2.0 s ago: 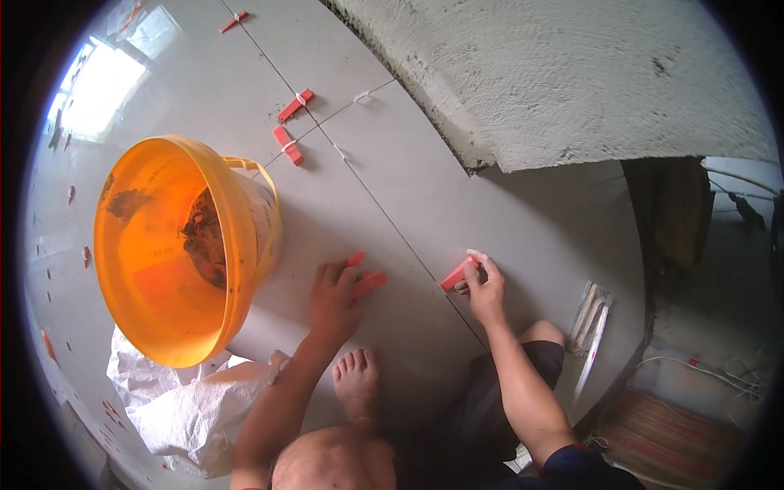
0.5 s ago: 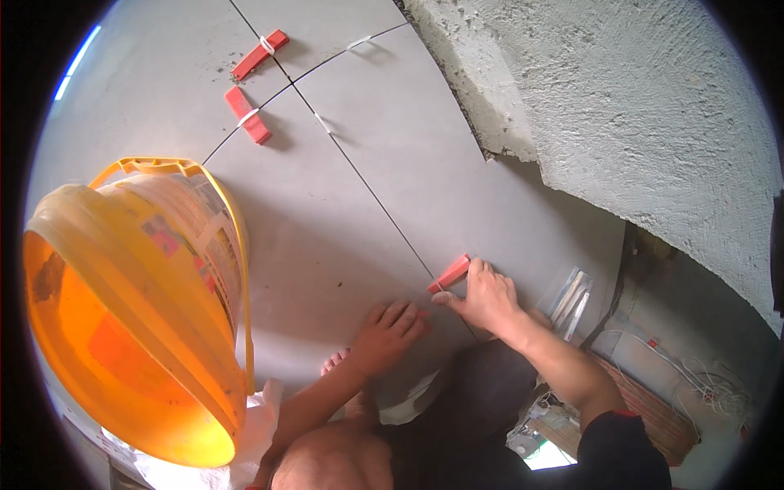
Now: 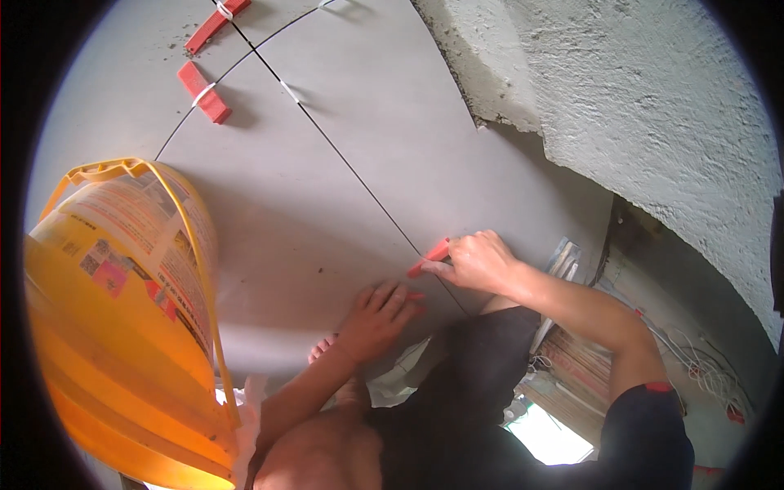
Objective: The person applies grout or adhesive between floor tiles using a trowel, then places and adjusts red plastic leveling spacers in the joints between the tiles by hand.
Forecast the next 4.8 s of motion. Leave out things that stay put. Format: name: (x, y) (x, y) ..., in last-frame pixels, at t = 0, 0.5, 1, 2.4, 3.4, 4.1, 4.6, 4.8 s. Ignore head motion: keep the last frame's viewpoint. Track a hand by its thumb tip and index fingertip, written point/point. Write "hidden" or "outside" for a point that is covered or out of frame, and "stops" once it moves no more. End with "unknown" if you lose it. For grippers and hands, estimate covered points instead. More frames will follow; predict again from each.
red plastic leveling wedge: hidden hidden (403, 261) (312, 63) (278, 88) (288, 94) (278, 97) (278, 97)
red plastic leveling wedge: hidden hidden hidden hidden hidden hidden (358, 201) (393, 202)
red plastic leveling wedge: (414, 296) (406, 294) hidden (371, 167) (369, 169) (373, 159) (359, 200) (347, 207)
left hand: (404, 318)/(408, 304) (383, 300)/(394, 283) (383, 271)/(391, 248) (365, 192)/(370, 162) (361, 197)/(366, 166) (363, 181)/(366, 154) (354, 204)/(358, 191) (309, 196)/(334, 182)
right hand: (430, 266)/(437, 260) (429, 260)/(428, 258) (410, 284)/(400, 263) (319, 58)/(369, 46) (277, 113)/(347, 74) (313, 77)/(351, 87) (354, 253)/(355, 210) (368, 239)/(371, 211)

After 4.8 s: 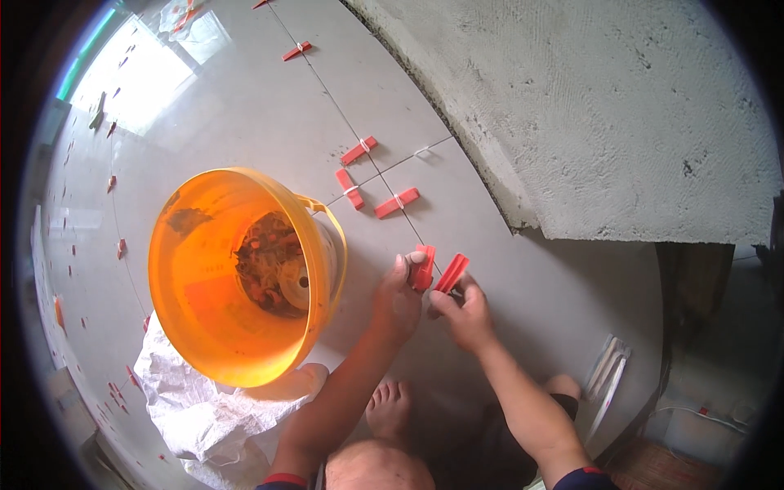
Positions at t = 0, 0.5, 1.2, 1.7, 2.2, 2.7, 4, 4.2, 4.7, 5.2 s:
red plastic leveling wedge: (451, 276) (452, 182) (428, 164) (425, 159) (419, 150) stops
red plastic leveling wedge: hidden (437, 247) (437, 247) (437, 247) (437, 247) (437, 247) (514, 393) (521, 407) (513, 406) (511, 410)
red plastic leveling wedge: (421, 268) (421, 270) (422, 273) (422, 273) (422, 273) (422, 273) (528, 364) stops
left hand: (402, 258)/(416, 255) (429, 272)/(431, 261) (421, 164)/(423, 149) (428, 187)/(418, 146) (430, 179)/(424, 147) (423, 174)/(419, 147) (516, 363)/(515, 358) (517, 360)/(516, 356) stops
right hand: (433, 296)/(437, 282) (455, 199)/(463, 184) (438, 191)/(435, 178) (440, 178)/(426, 146) (437, 171)/(428, 147) (432, 163)/(434, 150) (518, 394)/(526, 394) (521, 392)/(533, 390) (505, 412)/(519, 408) (509, 411)/(500, 413)

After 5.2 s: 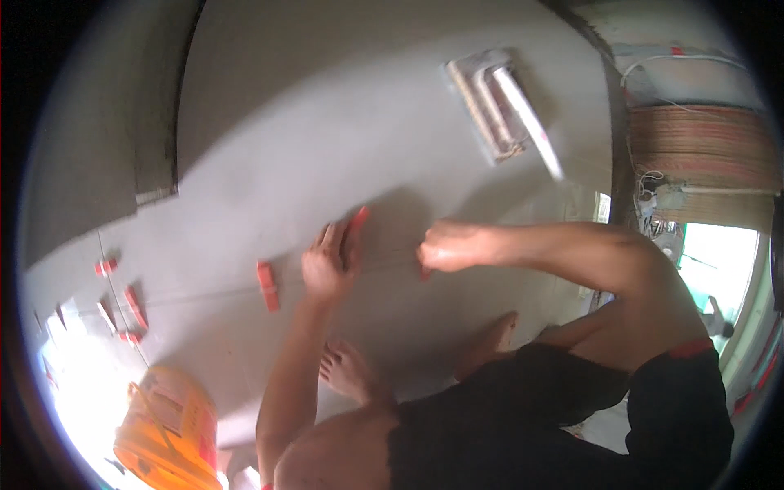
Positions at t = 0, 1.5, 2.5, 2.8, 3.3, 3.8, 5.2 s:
red plastic leveling wedge: (358, 224) (527, 241) (519, 249) (524, 247) stops
rectangular tile tapping float with white handle: (490, 105) (490, 105) (490, 105) (490, 105) (492, 105) (581, 122) (593, 178)
left hand: (351, 234)/(349, 227) (490, 233)/(502, 232) (496, 252)/(478, 237) (492, 255)/(489, 231) (474, 246)/(463, 173) (478, 249)/(462, 176) (484, 250)/(470, 179)
right hand: (428, 267)/(424, 274) (526, 302)/(528, 303) (514, 287)/(528, 270) (530, 218)/(548, 205) (532, 157)/(524, 159) (608, 201)/(580, 208) (609, 220)/(588, 244)

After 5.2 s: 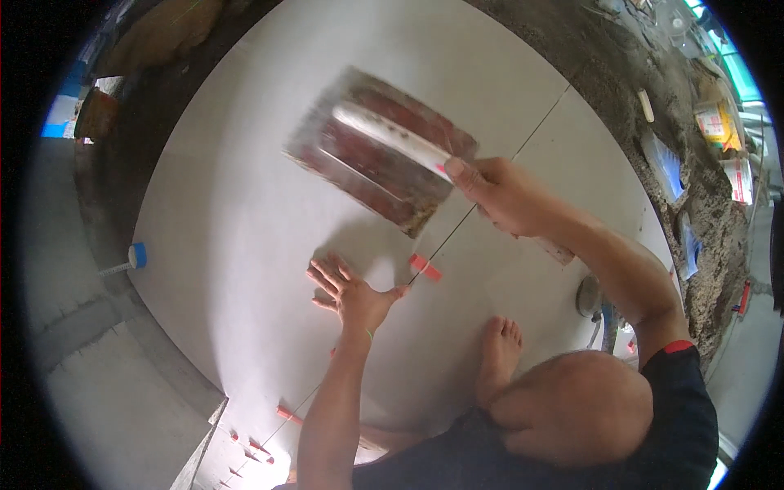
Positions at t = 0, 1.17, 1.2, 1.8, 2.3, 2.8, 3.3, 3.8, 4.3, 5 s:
red plastic leveling wedge: hidden hidden hidden hidden hidden hidden hidden outside (206, 483) (499, 199)
rectangular tile tapping float with white handle: (382, 145) (353, 147) stops
left hand: (406, 291)/(332, 257) (394, 292)/(333, 255) (380, 293)/(325, 254) outside outside (392, 485)/(393, 483) outside outside outside (493, 173)/(480, 157)
right hand: (453, 166)/(480, 207) (456, 197)/(470, 160) (453, 199)/(465, 162) (416, 276)/(406, 258) (362, 408)/(352, 407) (363, 404)/(351, 402) (359, 409)/(354, 409) (369, 359)/(367, 363) (402, 273)/(386, 264) (506, 122)/(515, 112)

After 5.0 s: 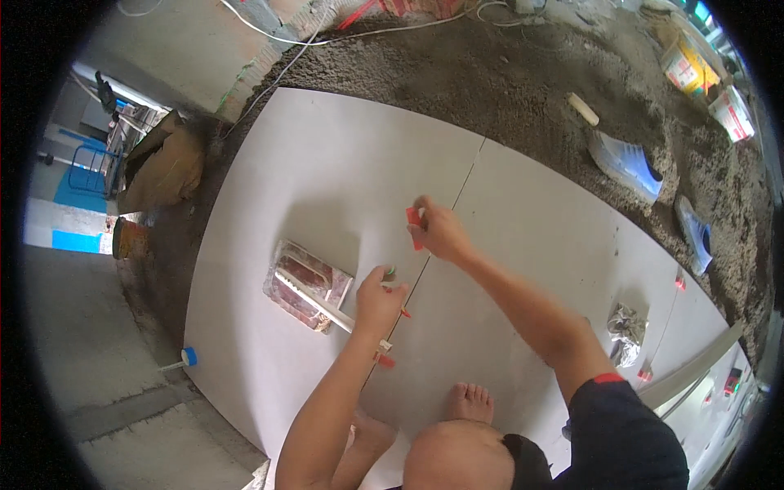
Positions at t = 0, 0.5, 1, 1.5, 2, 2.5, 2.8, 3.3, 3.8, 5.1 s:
red plastic leveling wedge: (415, 228) (415, 230) (415, 232) (429, 239) (436, 240) (430, 247) (438, 254) (439, 247) stops
red plastic leveling wedge: (403, 311) (437, 304) (437, 304) (437, 304) (437, 304) (437, 304) (437, 304) (437, 304) (433, 193) (468, 157)
left hand: (406, 283)/(396, 270) (396, 249)/(390, 241) (419, 244)/(412, 228) (415, 255)/(422, 242) (429, 265)/(419, 251) (437, 268)/(404, 263) (436, 268)/(408, 269) (443, 269)/(426, 269) (427, 194)/(425, 189) (461, 163)/(466, 152)
right hand: (415, 226)/(424, 211) (411, 245)/(399, 237) (435, 238)/(424, 218) (532, 229)/(531, 203) (533, 228)/(532, 202) (527, 231)/(528, 203) (525, 229)/(528, 199) (522, 221)/(528, 195) stops

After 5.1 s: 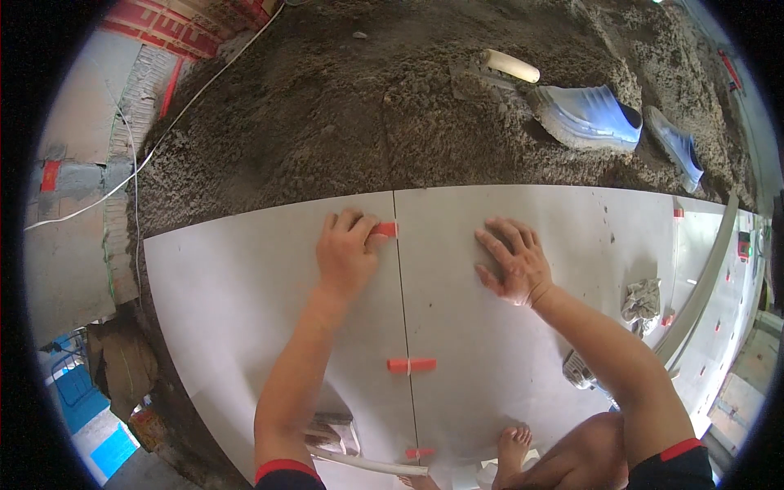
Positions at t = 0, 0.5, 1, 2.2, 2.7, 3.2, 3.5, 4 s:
red plastic leveling wedge: (382, 229) (367, 238) (382, 238) (408, 237) (413, 228) hidden hidden hidden
left hand: (377, 237)/(376, 222) (378, 242)/(354, 231) (397, 241)/(353, 244) (410, 246)/(383, 240) (388, 210)/(383, 192) (415, 193)/(409, 184) (411, 188)/(406, 183) (419, 185)/(413, 180)
right hand: (484, 268)/(483, 232) (470, 271)/(469, 236) (472, 275)/(472, 239) (461, 274)/(461, 227) (463, 266)/(463, 222) (469, 261)/(467, 221) stops

